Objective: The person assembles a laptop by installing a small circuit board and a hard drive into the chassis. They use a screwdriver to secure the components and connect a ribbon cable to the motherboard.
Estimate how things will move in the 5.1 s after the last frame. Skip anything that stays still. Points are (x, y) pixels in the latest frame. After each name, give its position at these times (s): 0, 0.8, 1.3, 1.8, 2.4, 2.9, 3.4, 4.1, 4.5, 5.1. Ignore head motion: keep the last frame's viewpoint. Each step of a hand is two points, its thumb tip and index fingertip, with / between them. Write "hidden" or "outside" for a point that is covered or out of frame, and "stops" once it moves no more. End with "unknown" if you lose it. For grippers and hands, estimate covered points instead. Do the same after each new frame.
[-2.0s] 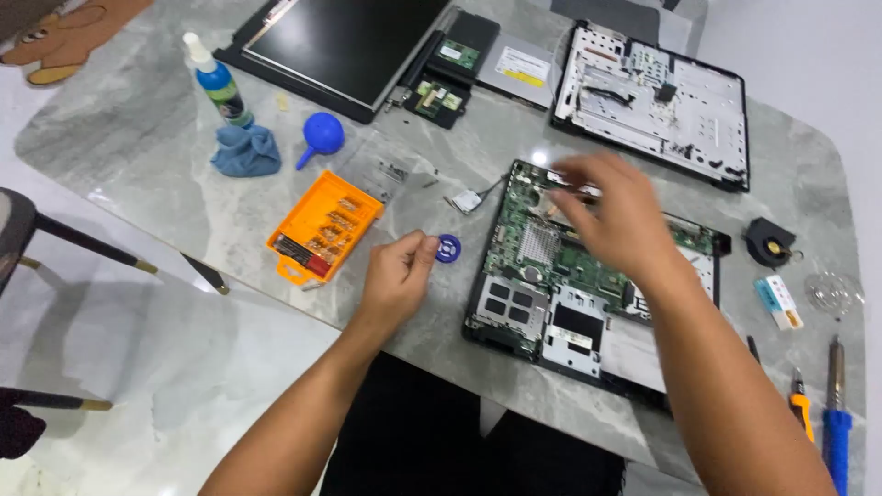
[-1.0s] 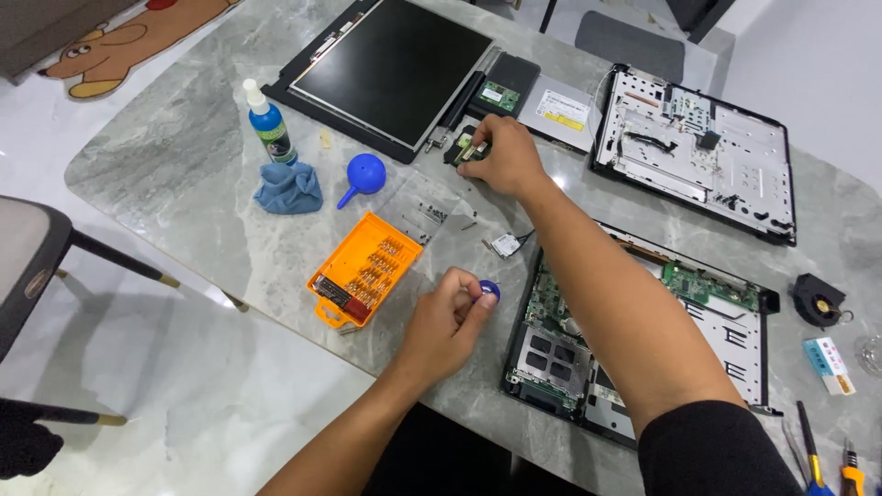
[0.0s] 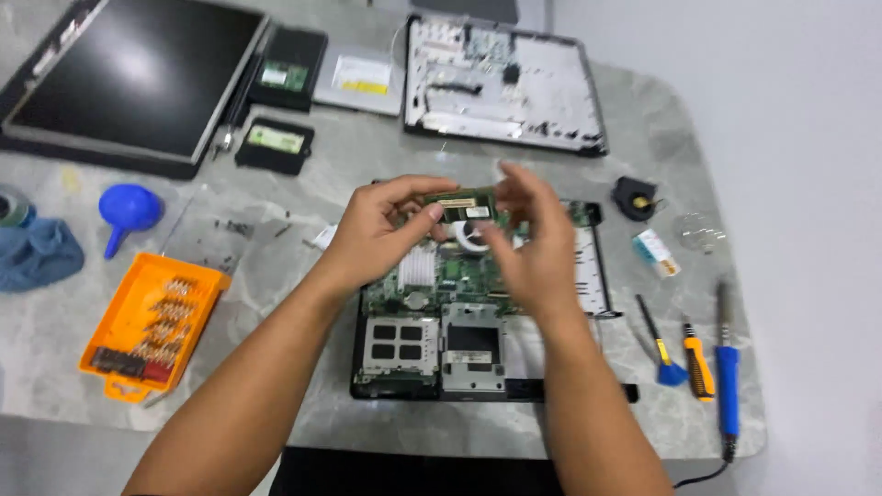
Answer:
dark green RAM stick: (464, 207) (460, 204) (448, 192) (279, 145) (270, 151) stops
small green circuit card with white label: (283, 76) (283, 76) (283, 76) (283, 76) (286, 80) (305, 54) (426, 176) (468, 227) (467, 271) (466, 272)
left hand: (439, 208)/(453, 184) (422, 210)/(440, 180) (426, 210)/(419, 191) (386, 194)/(366, 172) (392, 199)/(396, 182) (381, 186)/(386, 180) (403, 181)/(401, 161) (441, 262)/(448, 204) (433, 295)/(439, 257) (436, 299)/(435, 254)
right hand: (477, 222)/(505, 166) (484, 221)/(498, 182) (441, 229)/(472, 163) (272, 182)/(273, 135) (292, 87)/(303, 68) (313, 68)/(322, 47) (434, 183)/(437, 155) (486, 254)/(491, 205) (487, 294)/(487, 257) (484, 293)/(480, 256)

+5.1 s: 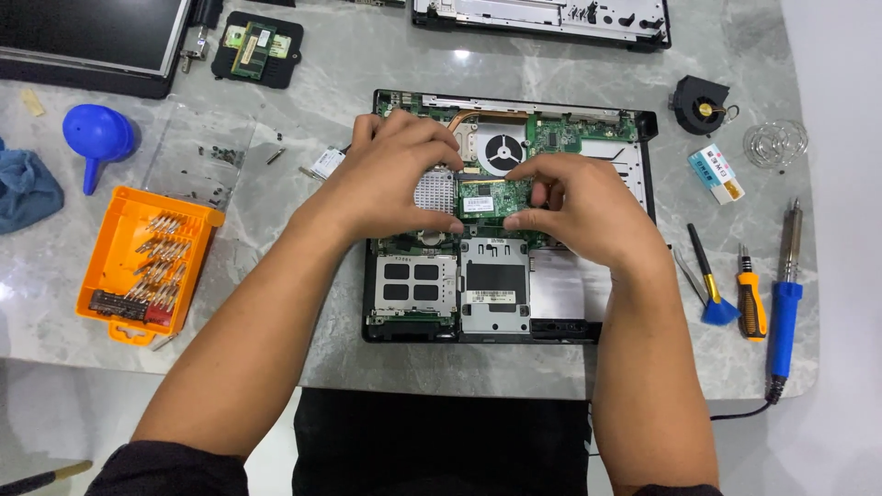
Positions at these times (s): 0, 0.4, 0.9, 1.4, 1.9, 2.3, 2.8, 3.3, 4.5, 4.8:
right hand: (513, 224)/(509, 180) (507, 226)/(505, 180) (507, 223)/(510, 187) (513, 226)/(511, 186) (510, 222)/(509, 191) (509, 225)/(507, 196) (502, 221)/(498, 190) (494, 221)/(493, 189) (488, 224)/(494, 173) (497, 222)/(500, 175)

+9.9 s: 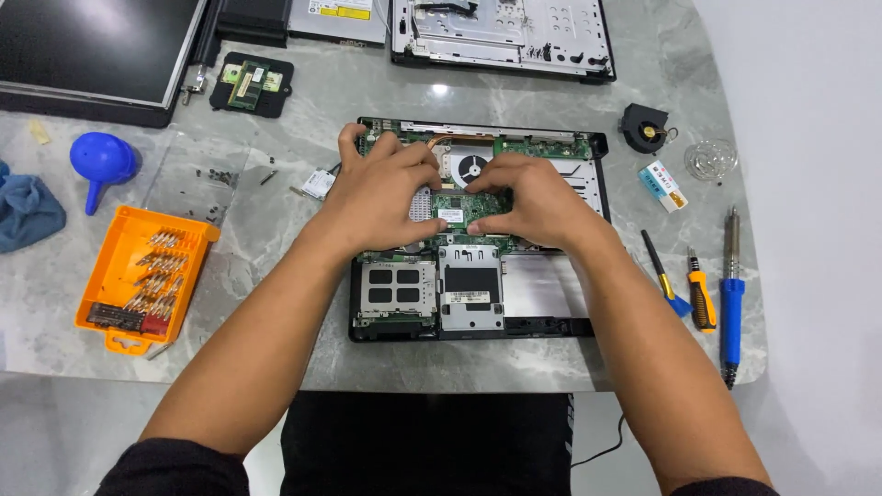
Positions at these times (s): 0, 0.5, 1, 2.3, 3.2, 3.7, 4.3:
left hand: (438, 221)/(433, 192) (437, 222)/(431, 188) (436, 220)/(432, 190) (457, 232)/(496, 181) (394, 349)/(392, 303) (398, 351)/(394, 303) (331, 181)/(315, 137)
right hand: (472, 229)/(467, 191) (474, 230)/(470, 190) (479, 223)/(486, 173) (648, 328)/(647, 319) (591, 342)/(606, 321) (596, 352)/(611, 329) (584, 362)/(604, 338)

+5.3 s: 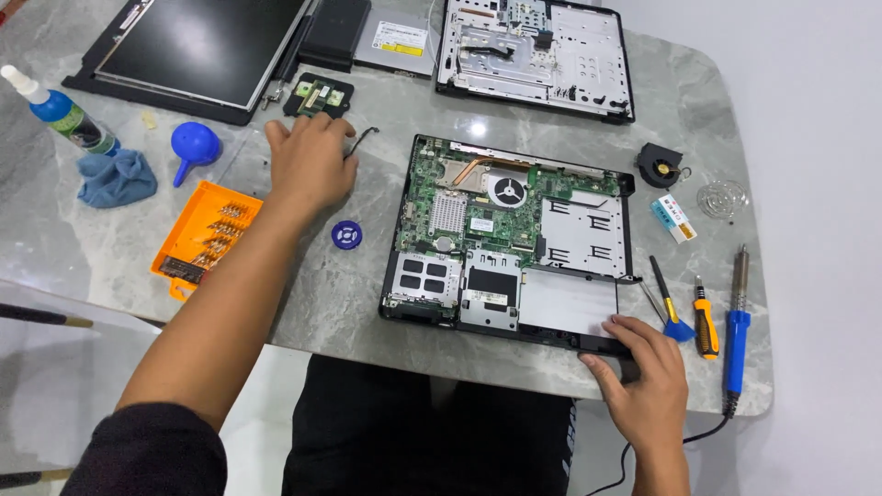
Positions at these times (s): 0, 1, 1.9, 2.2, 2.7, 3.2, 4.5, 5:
left hand: (353, 158)/(350, 135) (449, 220)/(449, 191) (329, 127)/(345, 89) (311, 125)/(324, 79) (318, 125)/(323, 72) (317, 124)/(325, 66) (390, 317)/(350, 221) (392, 317)/(372, 217)

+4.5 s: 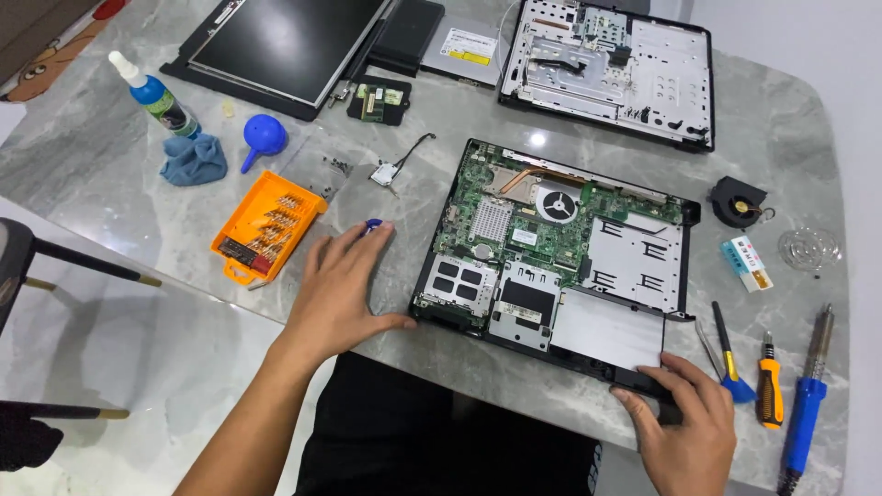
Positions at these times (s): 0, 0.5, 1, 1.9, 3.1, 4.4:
left hand: (416, 327)/(389, 226) (417, 328)/(410, 226) (439, 320)/(454, 279) (451, 319)/(464, 267) (449, 83)/(477, 23) (459, 73)/(481, 33)
right hand: (619, 390)/(644, 367) (617, 387)/(640, 364) (599, 375)/(622, 352) (588, 376)/(625, 332) stops

